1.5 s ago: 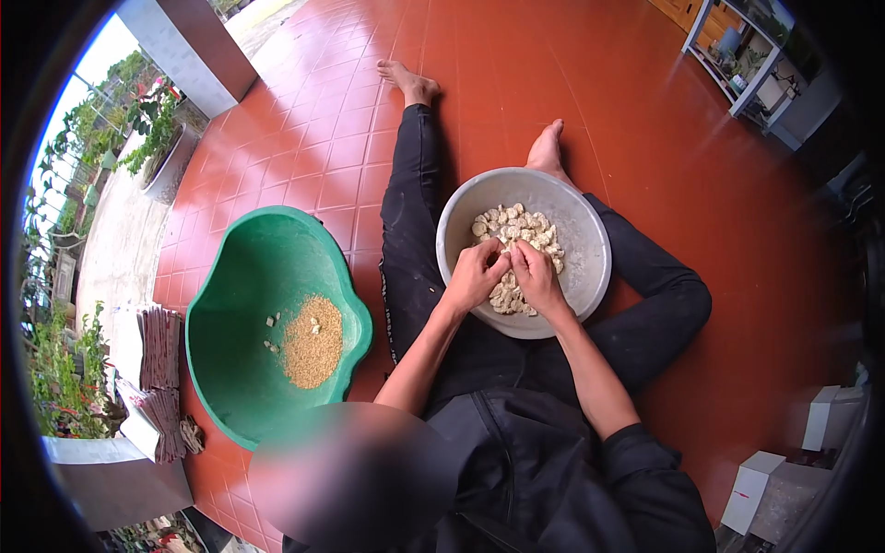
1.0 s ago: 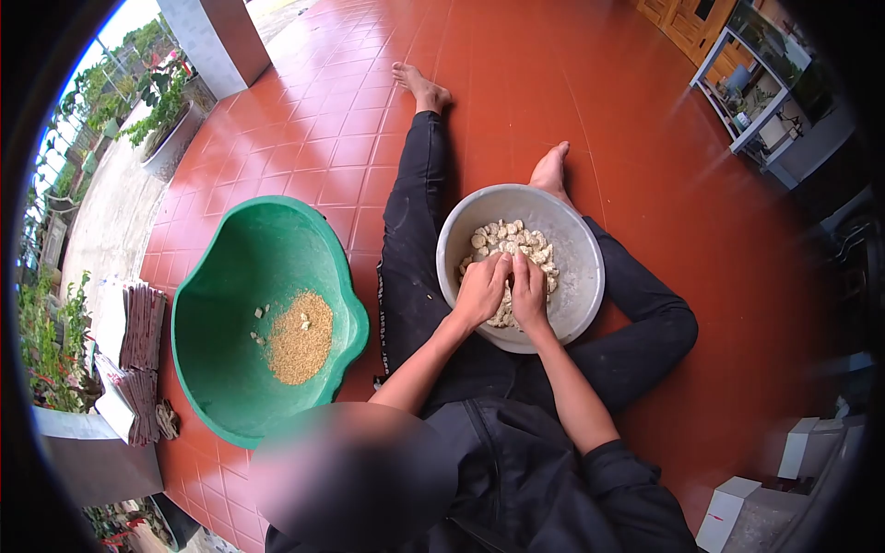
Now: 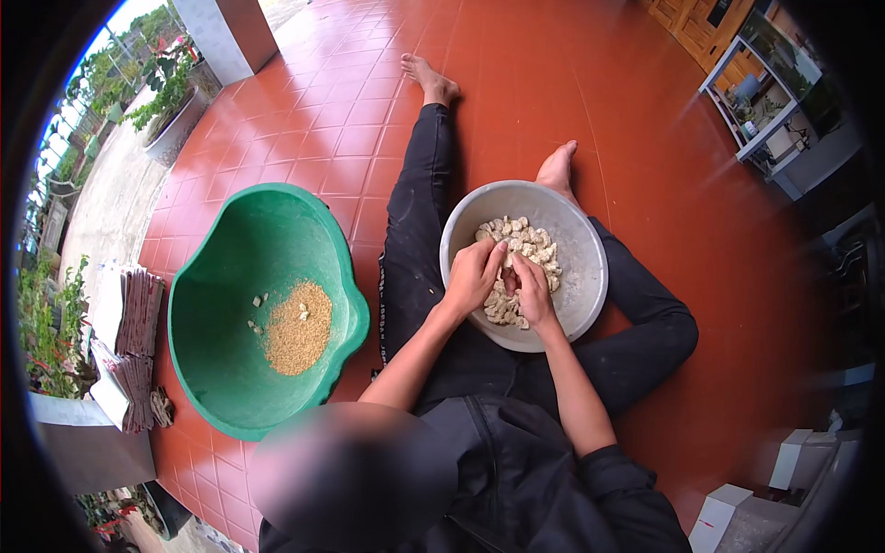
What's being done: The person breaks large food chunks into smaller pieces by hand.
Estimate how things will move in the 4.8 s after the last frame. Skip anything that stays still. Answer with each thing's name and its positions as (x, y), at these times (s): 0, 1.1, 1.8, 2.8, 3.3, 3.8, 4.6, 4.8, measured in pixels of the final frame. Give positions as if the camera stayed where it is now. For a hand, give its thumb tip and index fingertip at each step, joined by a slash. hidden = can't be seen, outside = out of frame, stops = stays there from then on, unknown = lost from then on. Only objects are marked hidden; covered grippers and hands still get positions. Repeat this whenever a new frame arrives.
handful of pale food chunks: (507, 259) (508, 261) (510, 264) (519, 257) (514, 252) (539, 220) hidden hidden
left hand: (504, 244)/(492, 260) (506, 264)/(502, 282) (512, 269)/(506, 277) (516, 262)/(507, 261) (513, 259)/(507, 261) (534, 207)/(524, 219) (556, 192)/(537, 200) (559, 185)/(538, 206)
right hand: (517, 255)/(507, 275) (518, 254)/(513, 272) (512, 260)/(508, 281) (532, 249)/(523, 263) (523, 254)/(515, 266) (554, 207)/(535, 217) (569, 189)/(544, 211) (578, 175)/(551, 195)

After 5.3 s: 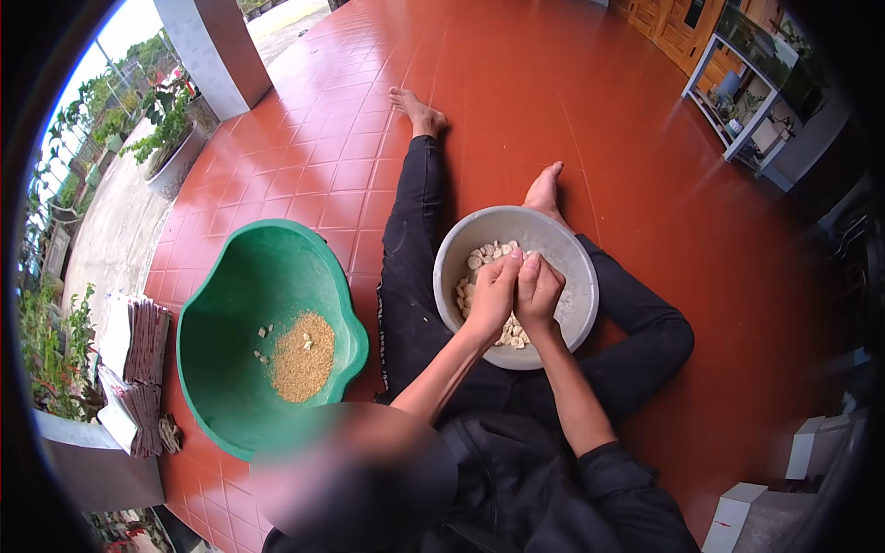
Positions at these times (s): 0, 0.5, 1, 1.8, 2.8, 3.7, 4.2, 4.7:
left hand: (515, 251)/(533, 270) (525, 250)/(515, 264) (517, 245)/(510, 264) (507, 264)/(518, 278) (526, 267)/(519, 281) (505, 276)/(505, 276) (471, 280)/(478, 266) (496, 272)/(498, 261)
right hand: (527, 256)/(522, 268) (538, 249)/(512, 265) (536, 243)/(514, 256) (517, 267)/(511, 278) (538, 256)/(528, 272) (520, 261)/(517, 276) (540, 272)/(554, 255) (525, 258)/(515, 271)

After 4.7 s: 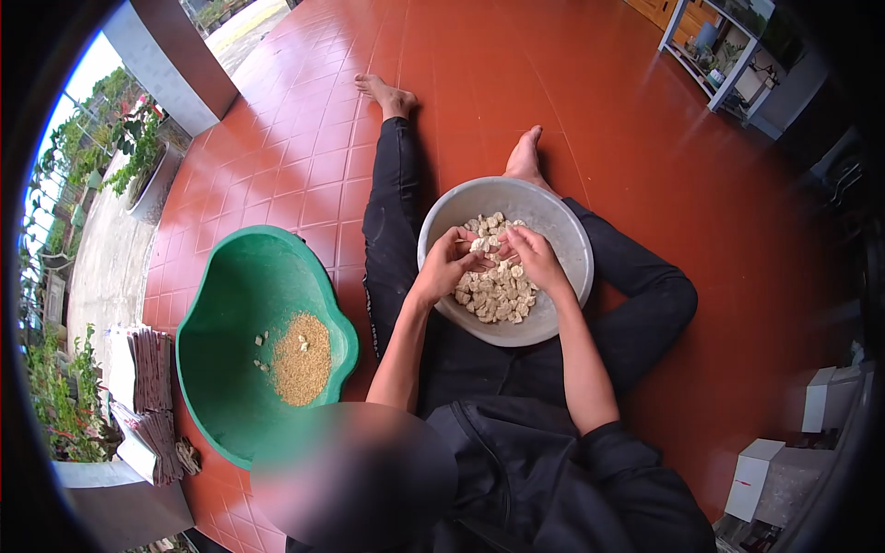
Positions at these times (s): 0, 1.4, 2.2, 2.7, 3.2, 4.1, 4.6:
handful of pale food slices: (485, 245) (495, 244) (486, 237) (496, 239) (510, 245) (492, 244) (496, 244)
left hand: (480, 248)/(481, 236) (489, 233)/(488, 250) (477, 232)/(478, 245) (492, 240)/(485, 250) (506, 244)/(497, 256) (488, 240)/(483, 254) (487, 238)/(483, 247)
right hand: (510, 230)/(501, 244) (504, 231)/(489, 242) (492, 235)/(487, 247) (506, 230)/(498, 243) (516, 235)/(504, 251) (503, 233)/(495, 247) (516, 226)/(494, 250)

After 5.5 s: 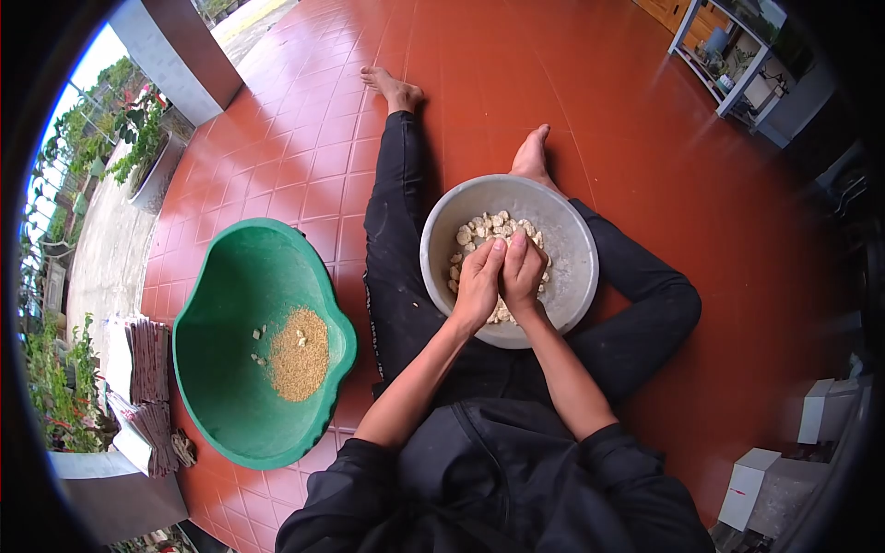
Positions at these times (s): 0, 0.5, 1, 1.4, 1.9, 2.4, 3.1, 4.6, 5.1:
handful of pale food slices: (507, 245) (497, 241) (497, 244) (507, 251) (522, 279) (520, 281) hidden hidden hidden
left hand: (501, 241)/(512, 258) (490, 239)/(495, 251) (491, 244)/(488, 247) (508, 252)/(504, 248) (521, 273)/(514, 276) (514, 284)/(513, 278) (493, 303)/(490, 298) (496, 299)/(491, 301) (494, 306)/(490, 306)
right hand: (516, 235)/(509, 245) (507, 229)/(497, 244) (507, 231)/(500, 245) (524, 219)/(499, 235) (557, 217)/(503, 211) (551, 215)/(501, 219) (505, 302)/(510, 300) (509, 299)/(513, 301) (505, 309)/(512, 305)

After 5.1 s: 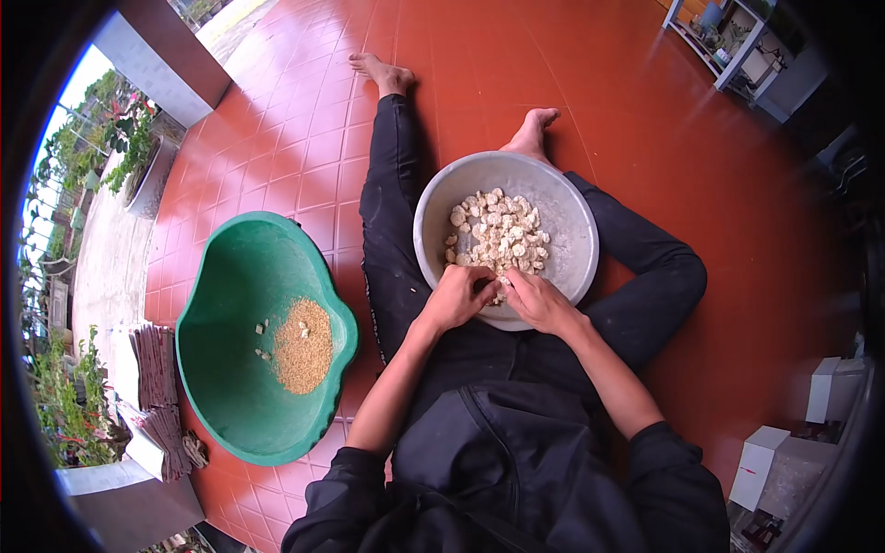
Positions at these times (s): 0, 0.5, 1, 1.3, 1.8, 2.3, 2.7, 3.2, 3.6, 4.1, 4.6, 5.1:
pale dried food chunks: (502, 281) (502, 281) (507, 255) (509, 252) (489, 243) (483, 243) (491, 242) hidden hidden hidden (481, 245) (472, 247)
left hand: (495, 286)/(492, 286) (497, 284)/(495, 279) (510, 259)/(503, 266) (502, 249)/(497, 264) (479, 238)/(481, 263) (472, 239)/(479, 257) (484, 244)/(481, 260) (469, 252)/(483, 262) (475, 249)/(483, 252) (459, 245)/(473, 261) (473, 255)/(469, 245) (464, 248)/(469, 252)
right hand: (507, 288)/(513, 285) (505, 286)/(509, 285) (515, 249)/(515, 264) (517, 242)/(514, 258) (495, 236)/(495, 255) (489, 238)/(490, 256) (494, 236)/(492, 254) (478, 250)/(482, 262) (476, 250)/(479, 261) (465, 250)/(469, 258) (485, 223)/(481, 256) (480, 233)/(484, 249)

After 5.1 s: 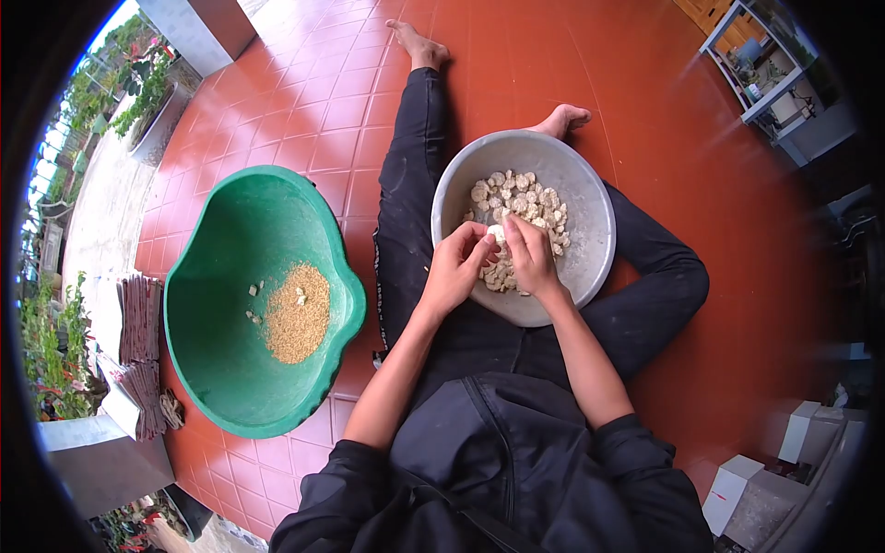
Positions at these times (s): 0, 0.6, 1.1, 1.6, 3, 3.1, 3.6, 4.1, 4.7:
pale dried food chunks: (498, 234) (500, 247) (500, 252) (500, 249) (499, 238) (499, 239) (495, 246) hidden hidden
left hand: (490, 233)/(493, 238) (499, 248)/(498, 266) (498, 253)/(508, 272) (505, 252)/(495, 268) (498, 241)/(492, 259) (498, 241)/(495, 263) (495, 247)/(500, 270) (479, 232)/(477, 217) (498, 249)/(492, 246)
right hand: (509, 220)/(508, 238) (505, 229)/(505, 249) (502, 234)/(498, 258) (502, 230)/(505, 250) (509, 223)/(507, 243) (503, 228)/(503, 247) (500, 236)/(503, 253) (541, 218)/(549, 212) (534, 225)/(538, 220)

